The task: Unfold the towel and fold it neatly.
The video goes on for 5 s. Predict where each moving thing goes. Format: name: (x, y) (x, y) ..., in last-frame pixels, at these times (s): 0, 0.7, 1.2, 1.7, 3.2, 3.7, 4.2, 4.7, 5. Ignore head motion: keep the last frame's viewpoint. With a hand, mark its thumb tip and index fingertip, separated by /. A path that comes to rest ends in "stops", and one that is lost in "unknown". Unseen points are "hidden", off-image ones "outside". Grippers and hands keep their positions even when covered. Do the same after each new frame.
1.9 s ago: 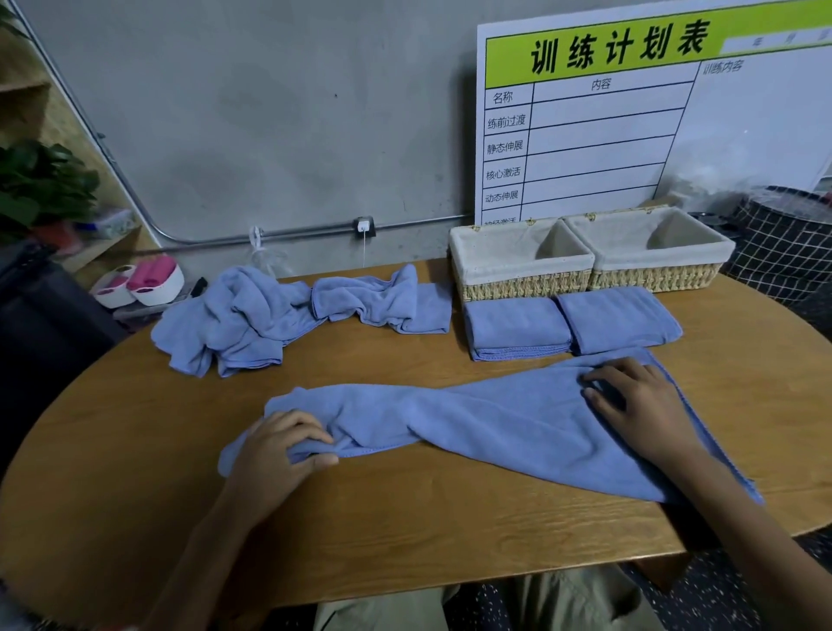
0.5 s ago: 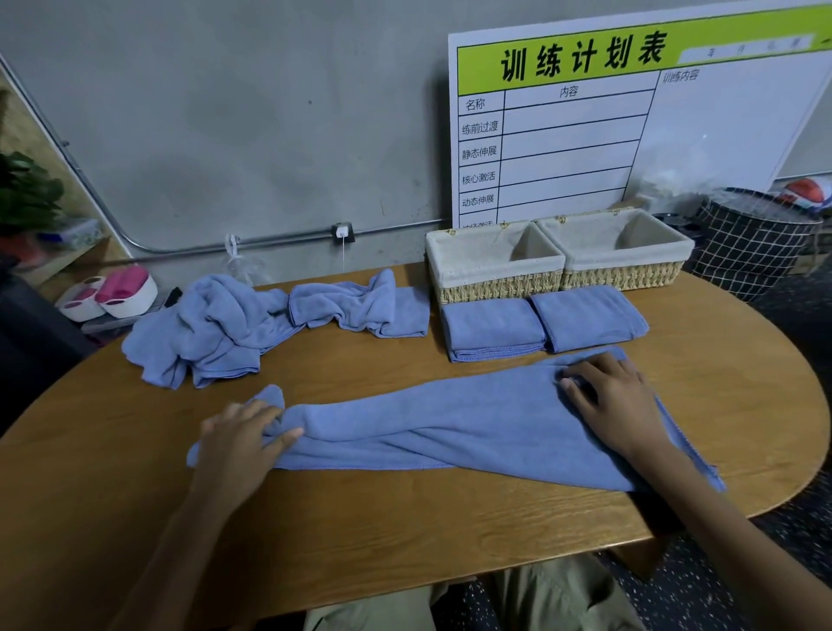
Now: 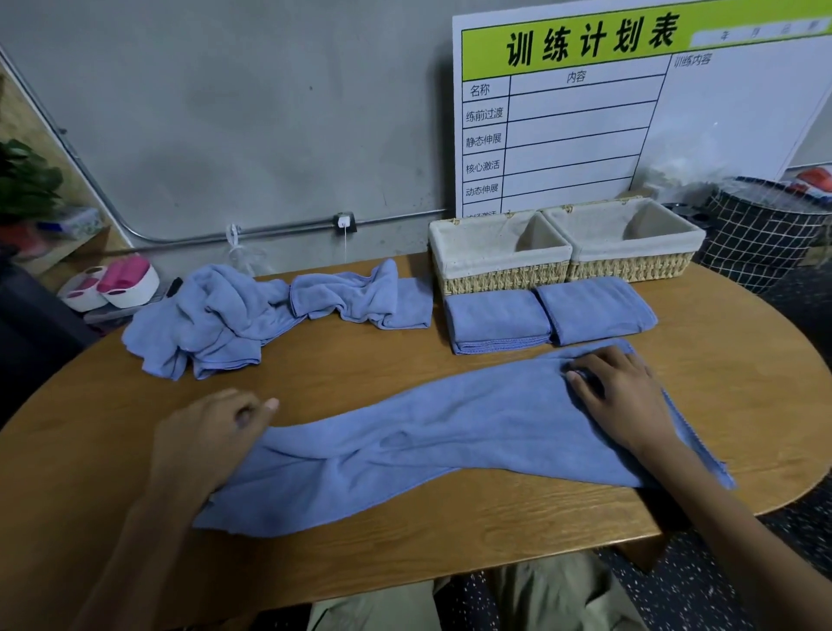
blue towel: (452, 425) (455, 430) (457, 428) (458, 439) (456, 434) (442, 430) (437, 432) (449, 425) (441, 435)
left hand: (272, 398)/(257, 427) (308, 443)/(302, 434) (349, 429)/(321, 462) (382, 462)/(344, 478) (331, 412)/(339, 418) (304, 344)/(296, 347) (316, 445)/(298, 416) (267, 417)/(236, 401) (257, 444)/(224, 446)
right hand: (577, 374)/(577, 370) (575, 379)/(577, 373) (575, 380)/(578, 373) (573, 385)/(576, 377) (571, 383)/(574, 378) (573, 380)/(585, 378) (582, 391)/(592, 372) (606, 385)/(613, 366) (610, 398)/(618, 376)

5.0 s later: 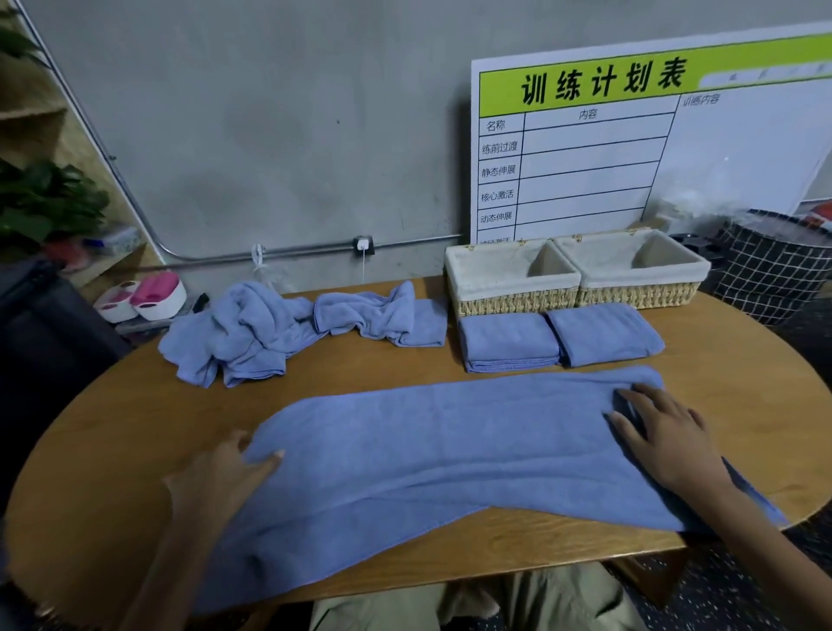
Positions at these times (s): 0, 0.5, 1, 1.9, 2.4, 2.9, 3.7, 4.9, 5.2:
blue towel: (452, 449) (443, 448) (444, 450) (446, 453) (442, 468) (441, 463) (445, 470) (433, 469) (425, 471)
left hand: (279, 449)/(249, 450) (273, 405)/(258, 399) (312, 435)/(308, 420) (391, 537)/(382, 455) (328, 504)/(324, 447) (398, 500)/(378, 449) (451, 464)/(432, 412) (446, 478)/(426, 416) (429, 475)/(407, 423)
right hand: (617, 418)/(625, 398) (608, 407)/(614, 389) (609, 403)/(617, 387) (569, 401)/(565, 380) (568, 400)/(564, 379) (561, 396)/(561, 383) (624, 420)/(624, 402) (637, 363)/(629, 351) (620, 376)/(617, 356)

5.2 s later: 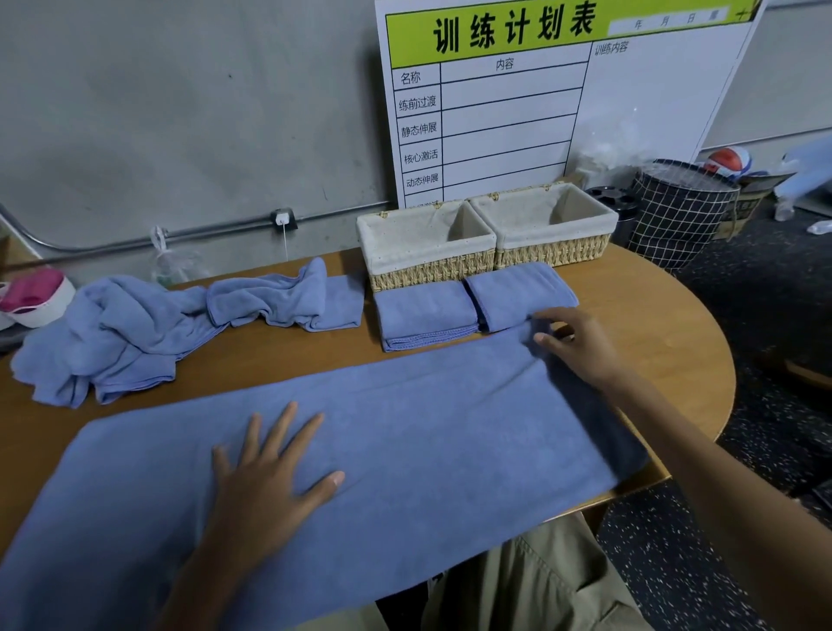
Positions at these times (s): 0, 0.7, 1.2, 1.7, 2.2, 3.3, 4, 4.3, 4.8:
blue towel: (348, 462) (326, 470) (322, 470) (325, 471) (327, 471) (342, 480) (355, 470) stops
left hand: (341, 473)/(321, 417) (461, 496)/(446, 425) (458, 478)/(441, 409) (459, 478)/(442, 410) (460, 479)/(441, 410) (314, 446)/(283, 404) (250, 385)/(250, 378) (260, 387)/(263, 382) (269, 388)/(264, 389)
right hand: (538, 338)/(534, 318) (536, 359)/(533, 345) (558, 415)/(539, 381) (573, 401)/(567, 380) (577, 402)/(565, 385) (493, 401)/(497, 352) (470, 343)/(475, 346) (440, 349)/(439, 344) (398, 355)/(406, 344)

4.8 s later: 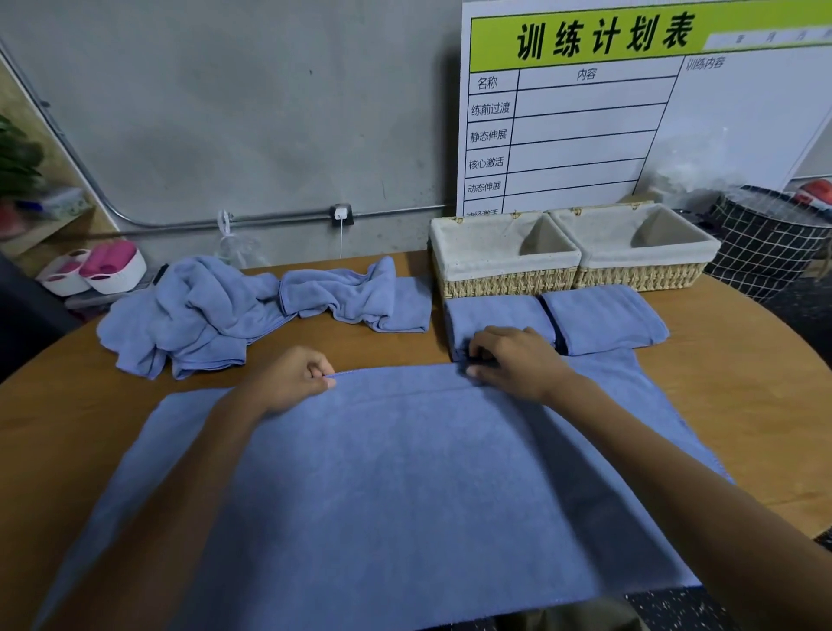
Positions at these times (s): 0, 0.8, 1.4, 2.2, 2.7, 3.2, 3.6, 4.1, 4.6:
blue towel: (410, 479) (419, 471) (409, 450) (411, 498) (419, 509) (416, 507) (417, 503) (419, 474) (421, 475)
left hand: (335, 384)/(331, 384) (312, 373)/(309, 373) (285, 358)/(281, 361) (276, 509)/(261, 502) (277, 569)/(251, 549) (225, 530)/(206, 559) (320, 498)/(325, 482) (347, 487)/(334, 430) (311, 476)/(295, 422)
right hand: (470, 367)/(478, 356) (490, 347)/(497, 351) (510, 322)/(509, 325) (580, 444)/(579, 436) (595, 509)/(594, 497) (618, 467)/(627, 467) (539, 458)/(538, 447) (564, 422)/(543, 382) (541, 440)/(531, 392)

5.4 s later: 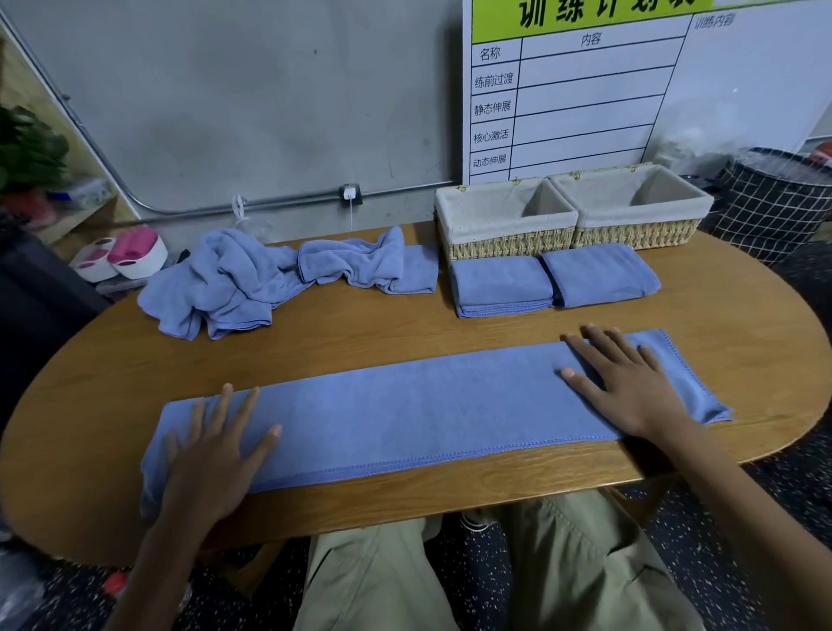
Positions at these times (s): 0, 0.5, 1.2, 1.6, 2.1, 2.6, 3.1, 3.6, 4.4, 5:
blue towel: (429, 410) (429, 412) (419, 410) (425, 409) (439, 407) (439, 403) (415, 404) (336, 415) (276, 426) (302, 433)
left hand: (273, 431)/(252, 386) (276, 431)/(253, 387) (470, 412)/(470, 413) (732, 437)/(697, 408) (698, 411)/(725, 379) (660, 356)/(638, 372) (444, 358)/(432, 373) (326, 401)/(336, 380) (156, 443)/(157, 415) (189, 441)/(176, 426)
right hand: (571, 370)/(570, 332) (586, 373)/(586, 332) (650, 338)/(654, 327) (644, 332)/(649, 333) (652, 324)/(645, 315) (645, 304)/(626, 292) (452, 288)/(446, 274) (312, 326)/(304, 308) (167, 359)/(167, 341) (315, 351)/(315, 350)

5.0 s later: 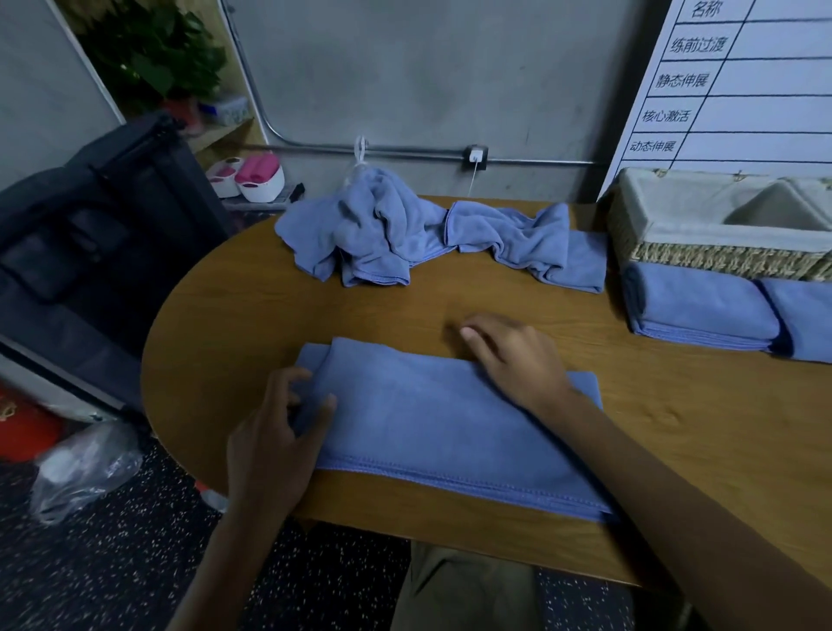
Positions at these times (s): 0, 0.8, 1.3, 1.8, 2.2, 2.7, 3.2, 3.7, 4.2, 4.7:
blue towel: (445, 424) (550, 424) (558, 426) (538, 421) (545, 420) (545, 420) (553, 423) (558, 422) (560, 420) (516, 414)
left hand: (332, 399)/(314, 376) (434, 334)/(433, 311) (446, 353)/(428, 324) (441, 369)/(450, 321) (521, 408)/(495, 353) (437, 378)/(418, 345) (452, 375)/(447, 326) (472, 395)/(478, 374) (441, 362)/(467, 367) (396, 354)/(424, 352)
right hand: (465, 331)/(459, 328) (596, 363)/(603, 366) (618, 338)/(616, 341) (602, 354)/(596, 341) (610, 396)/(586, 349) (637, 386)/(615, 349) (635, 386)/(617, 354) (643, 383)/(616, 354) (634, 385)/(614, 348) (623, 383)/(607, 353)

